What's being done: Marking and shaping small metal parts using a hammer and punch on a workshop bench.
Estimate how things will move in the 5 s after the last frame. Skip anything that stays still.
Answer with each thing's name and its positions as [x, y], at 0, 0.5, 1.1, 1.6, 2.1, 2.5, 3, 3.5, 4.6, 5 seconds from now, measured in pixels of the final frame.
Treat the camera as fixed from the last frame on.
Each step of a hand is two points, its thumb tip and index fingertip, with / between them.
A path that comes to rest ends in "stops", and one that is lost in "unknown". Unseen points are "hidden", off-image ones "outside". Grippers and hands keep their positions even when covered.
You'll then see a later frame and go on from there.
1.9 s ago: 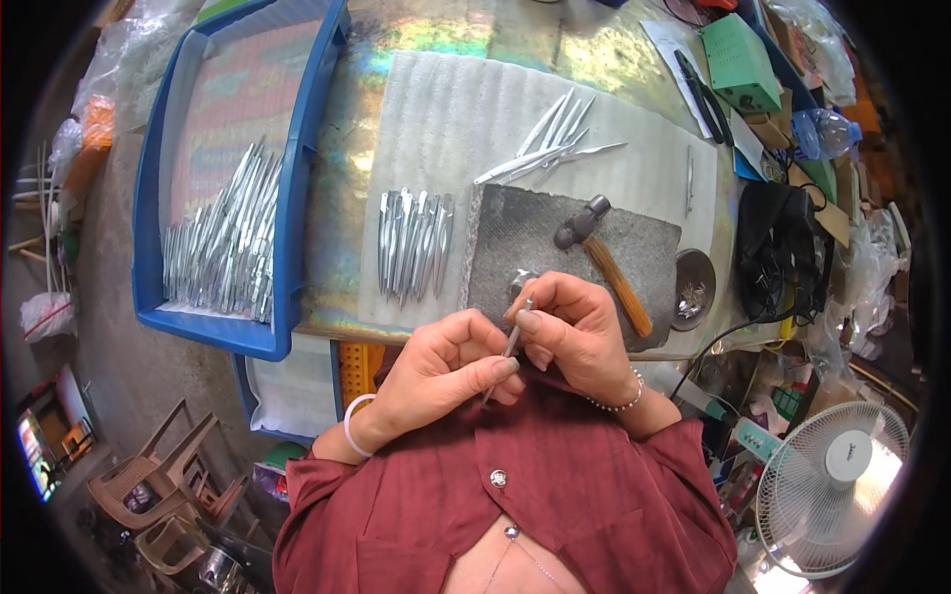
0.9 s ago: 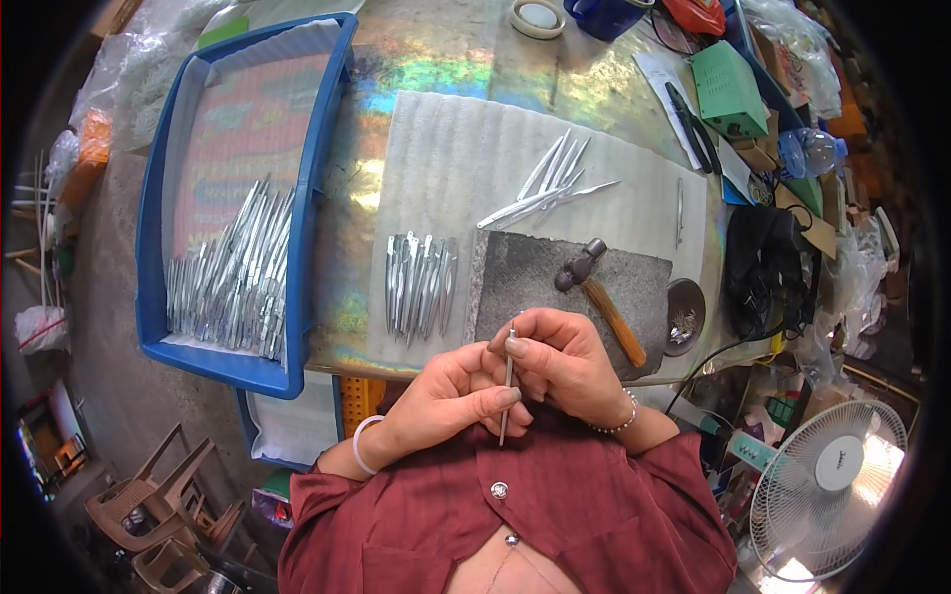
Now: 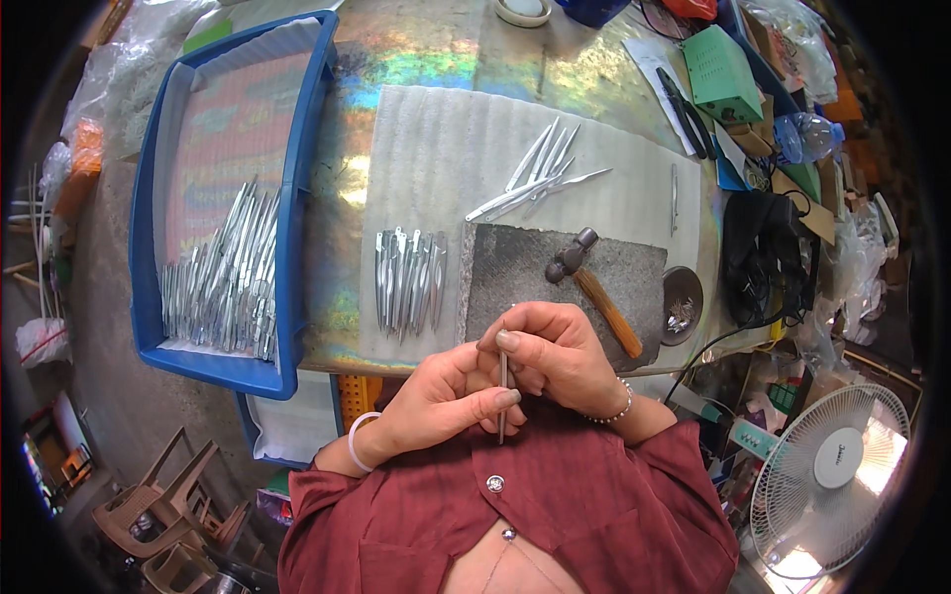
left hand: [508, 395]/[515, 381] [505, 400]/[515, 383] [510, 399]/[507, 385] [504, 390]/[506, 379] [496, 386]/[499, 380] [496, 389]/[493, 378] [503, 387]/[493, 376] [507, 381]/[503, 370] [499, 378]/[507, 353] [501, 381]/[507, 360]
right hand: [506, 334]/[487, 343] [502, 336]/[481, 348] [511, 336]/[485, 342] [513, 325]/[480, 338] [500, 325]/[469, 337] [505, 324]/[478, 331] [513, 326]/[488, 335] [518, 323]/[497, 334] [512, 312]/[489, 332] [537, 309]/[508, 310]

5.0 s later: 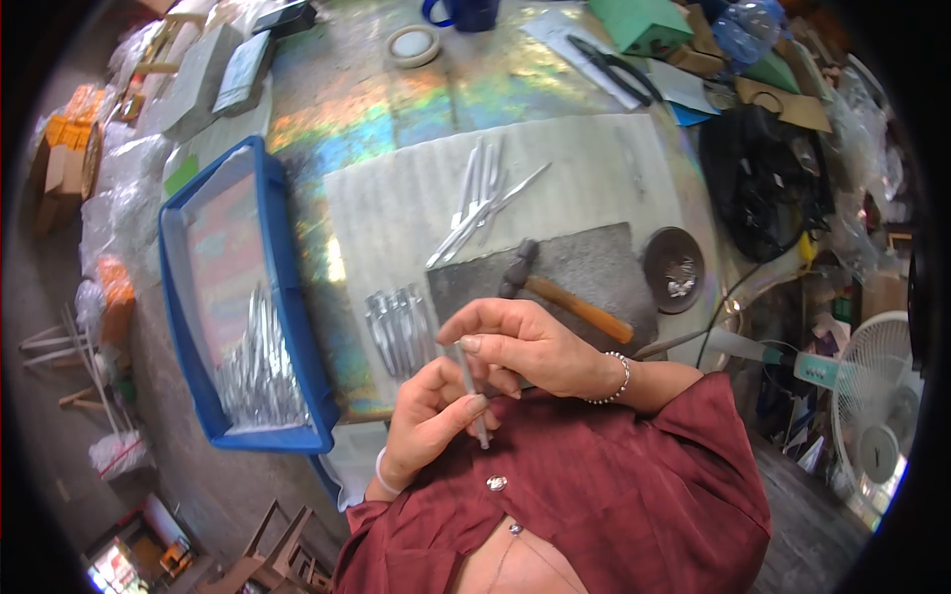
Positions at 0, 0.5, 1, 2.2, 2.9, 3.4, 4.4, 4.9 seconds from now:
slim silver metal handle: [471, 392] [444, 387] [448, 381] [490, 444] [477, 434] [482, 445] hidden hidden
black-handled pliers: [614, 70] [602, 65] [655, 61] [541, 396] [532, 393] [522, 424] [514, 438] [511, 428]
left hand: [478, 403]/[482, 383] [443, 381]/[445, 370] [448, 378]/[455, 368] [479, 431]/[519, 421] [481, 417]/[506, 427] [494, 443]/[509, 436] [486, 451]/[495, 459] [472, 436]/[477, 424]
right hand: [478, 336]/[456, 343] [611, 87]/[626, 62] [677, 78]/[663, 82] [549, 441]/[540, 435] [540, 424]/[540, 388] [537, 439]/[528, 413] [527, 453]/[520, 425] [521, 446]/[517, 417]

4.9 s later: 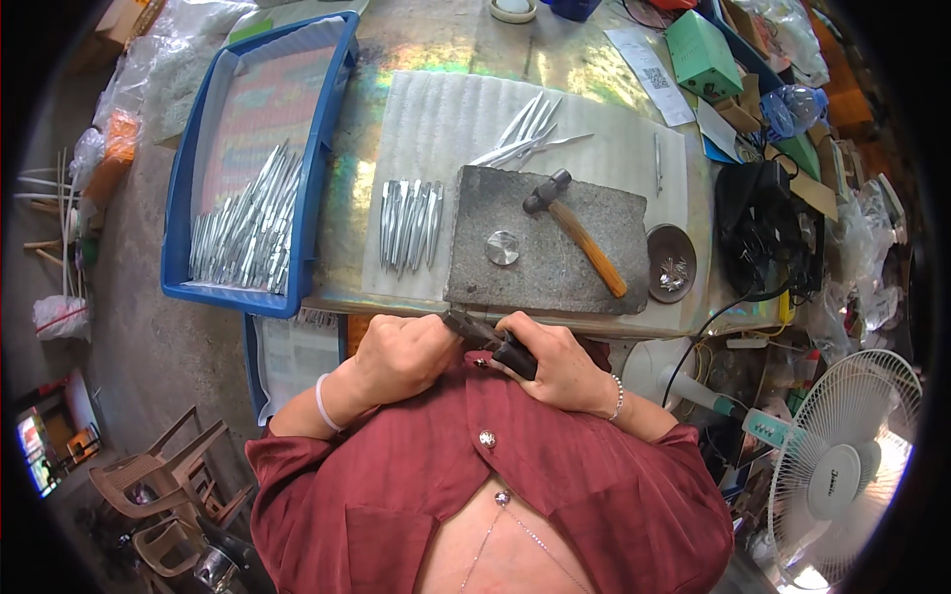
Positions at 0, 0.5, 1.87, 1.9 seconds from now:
black-handled pliers: [492, 343] [490, 350] [509, 280] [509, 279]
left hand: [450, 340]/[463, 325] [458, 352]/[464, 351] [479, 269]/[470, 255] [480, 265]/[472, 253]
right hand: [495, 368]/[502, 335] [499, 377]/[502, 341] [490, 325]/[491, 298] [491, 324]/[490, 294]

